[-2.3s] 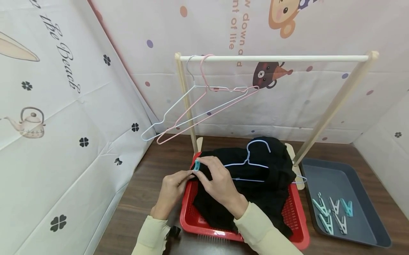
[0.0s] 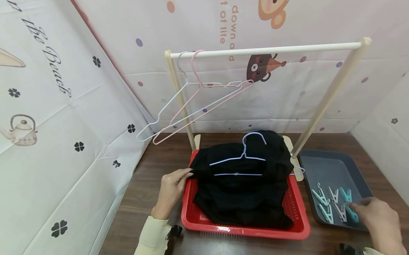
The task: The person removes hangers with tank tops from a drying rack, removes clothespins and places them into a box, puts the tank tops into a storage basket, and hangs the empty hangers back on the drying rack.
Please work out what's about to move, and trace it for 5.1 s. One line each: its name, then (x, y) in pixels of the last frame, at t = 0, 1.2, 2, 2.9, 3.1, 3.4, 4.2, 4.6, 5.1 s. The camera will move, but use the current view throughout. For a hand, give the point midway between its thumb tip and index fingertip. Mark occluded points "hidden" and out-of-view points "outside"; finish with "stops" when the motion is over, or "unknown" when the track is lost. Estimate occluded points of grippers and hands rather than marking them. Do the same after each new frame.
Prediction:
blue wire hanger: (243, 164) (244, 164) (246, 162) (261, 152) (257, 154) (249, 159) (224, 161) (213, 159) (202, 148)
left hand: (193, 174) (193, 174) (189, 174) (183, 170) (186, 168) (196, 168) (188, 172) (178, 171) (171, 168)

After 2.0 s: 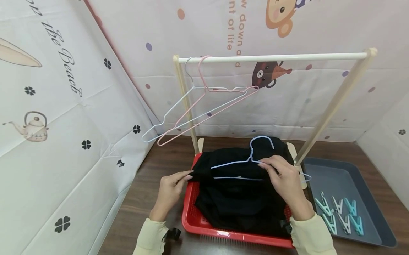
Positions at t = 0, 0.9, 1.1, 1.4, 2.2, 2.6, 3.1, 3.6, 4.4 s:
blue wire hanger: (249, 166) (264, 157) (261, 159) (253, 164) (227, 165) (216, 163) (206, 151) (202, 145) (200, 143)
left hand: (192, 176) (186, 172) (189, 171) (199, 170) (191, 174) (181, 173) (175, 170) stops
right hand: (263, 165) (280, 154) (274, 156) (265, 161) (276, 162) (286, 155) (282, 164) (264, 158) (249, 155)

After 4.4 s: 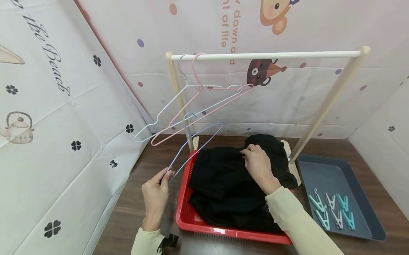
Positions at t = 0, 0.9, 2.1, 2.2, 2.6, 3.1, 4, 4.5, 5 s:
black tank top: (240, 168) (239, 165) (229, 161) (227, 163) (227, 164) (228, 165) stops
right hand: (244, 154) (230, 174) (236, 159) (233, 167) (236, 153) (243, 148) (242, 152) unknown

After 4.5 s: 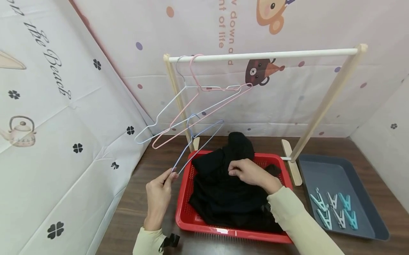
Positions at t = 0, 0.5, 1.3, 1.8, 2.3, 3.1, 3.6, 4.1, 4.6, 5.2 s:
blue wire hanger: (195, 142) (196, 142) (195, 143) (195, 143) (196, 144) (198, 146) (196, 145) (198, 145) (198, 146) (202, 148)
black tank top: (228, 166) (228, 167) (226, 173) (227, 188) (229, 195) stops

